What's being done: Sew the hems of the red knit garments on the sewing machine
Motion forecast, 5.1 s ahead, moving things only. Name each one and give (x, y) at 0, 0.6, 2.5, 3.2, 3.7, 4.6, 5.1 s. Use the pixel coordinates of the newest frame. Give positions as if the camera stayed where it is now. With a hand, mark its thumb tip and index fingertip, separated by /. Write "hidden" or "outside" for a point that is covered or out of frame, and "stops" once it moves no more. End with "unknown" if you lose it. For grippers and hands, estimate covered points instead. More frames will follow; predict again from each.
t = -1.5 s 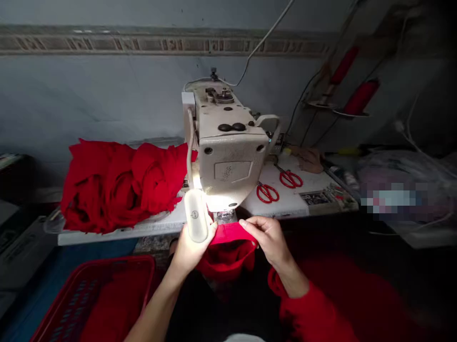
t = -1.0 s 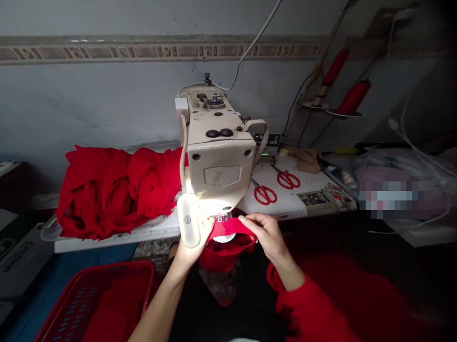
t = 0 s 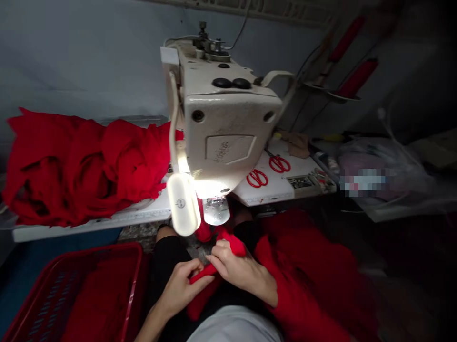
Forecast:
red knit garment: (213, 274) (214, 262) (218, 228) (200, 235) (235, 285) (218, 252) (222, 235)
left hand: (211, 275)/(203, 282) (203, 280)/(200, 299) (201, 204)/(199, 199) (197, 233)/(196, 240) (238, 282)/(236, 278) (205, 228)/(210, 233) (206, 204)/(200, 209)
right hand: (211, 257)/(215, 263) (222, 235)/(219, 236) (237, 202)/(239, 213) (210, 257)/(212, 245) (230, 300)/(247, 288) (232, 221)/(233, 231) (237, 200)/(238, 210)

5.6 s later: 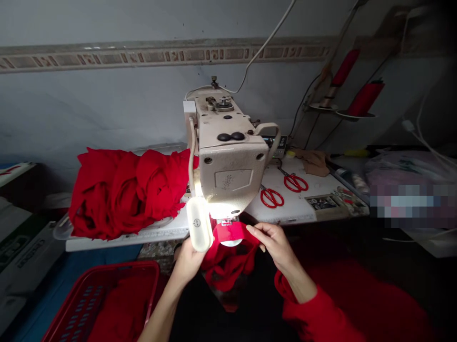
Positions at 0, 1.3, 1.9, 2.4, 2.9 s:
red knit garment: hidden hidden hidden (244, 268) (225, 288)
right hand: (249, 226)/(252, 237) (250, 220)/(247, 220) (242, 291)/(241, 294) (248, 282)/(243, 284) (229, 289)/(233, 289)

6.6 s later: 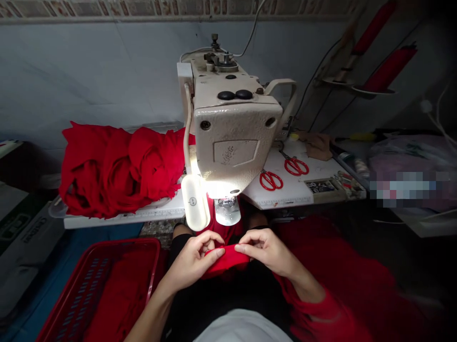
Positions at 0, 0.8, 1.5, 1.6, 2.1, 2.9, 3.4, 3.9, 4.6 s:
red knit garment: (227, 259) (227, 245) (230, 233) (230, 229) (226, 231) (223, 264) (223, 265) (221, 259) (224, 243)
left hand: (223, 250)/(223, 247) (217, 224)/(219, 230) (217, 206)/(213, 206) (218, 203)/(215, 200) (209, 230)/(209, 235) (215, 263)/(223, 262) (206, 270)/(199, 282) (218, 247)/(222, 238) (215, 217)/(213, 213)
right hand: (235, 247)/(238, 252) (240, 218)/(242, 226) (245, 202)/(248, 211) (246, 199)/(248, 208) (251, 214)/(251, 213) (217, 269)/(220, 275) (232, 236)/(231, 236) (232, 243)/(234, 247) (239, 217)/(242, 223)

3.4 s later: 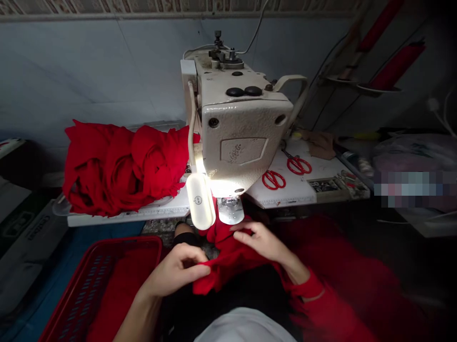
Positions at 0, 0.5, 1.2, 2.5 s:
red knit garment: (227, 263) (225, 258) (228, 242) (232, 238)
left hand: (210, 268)/(203, 280) (222, 246)/(225, 237) (219, 215)/(217, 212) (222, 225)/(215, 225)
right hand: (236, 235)/(235, 235) (235, 242)/(237, 246) (243, 215)/(246, 222) (243, 226)/(248, 223)

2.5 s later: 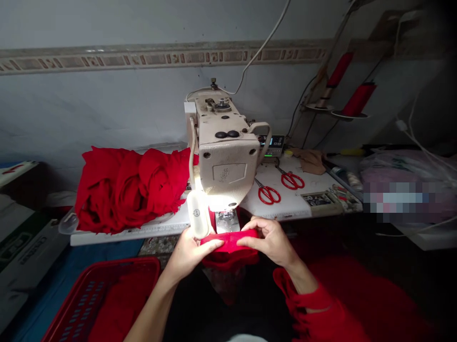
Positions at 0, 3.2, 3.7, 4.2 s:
bundle of red knit garments: (164, 181) (164, 181) (162, 173) (172, 219)
left hand: (220, 238)/(213, 238) (202, 260)/(207, 256) (172, 196)/(173, 200) (195, 281)/(194, 286)

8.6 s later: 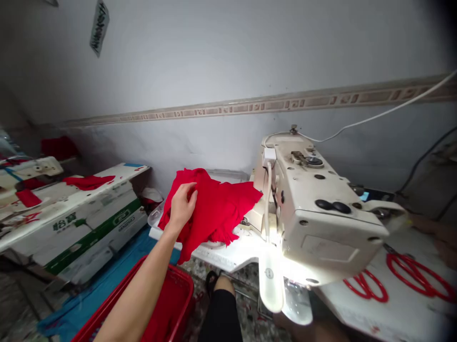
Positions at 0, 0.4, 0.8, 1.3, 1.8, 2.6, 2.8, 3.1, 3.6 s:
red knit garment: hidden hidden hidden outside outside outside outside outside (289, 339)
left hand: (200, 191)/(201, 183) (214, 203)/(216, 201) (218, 180)/(217, 171) outside (276, 341)/(280, 327) (277, 302)/(273, 309) unknown

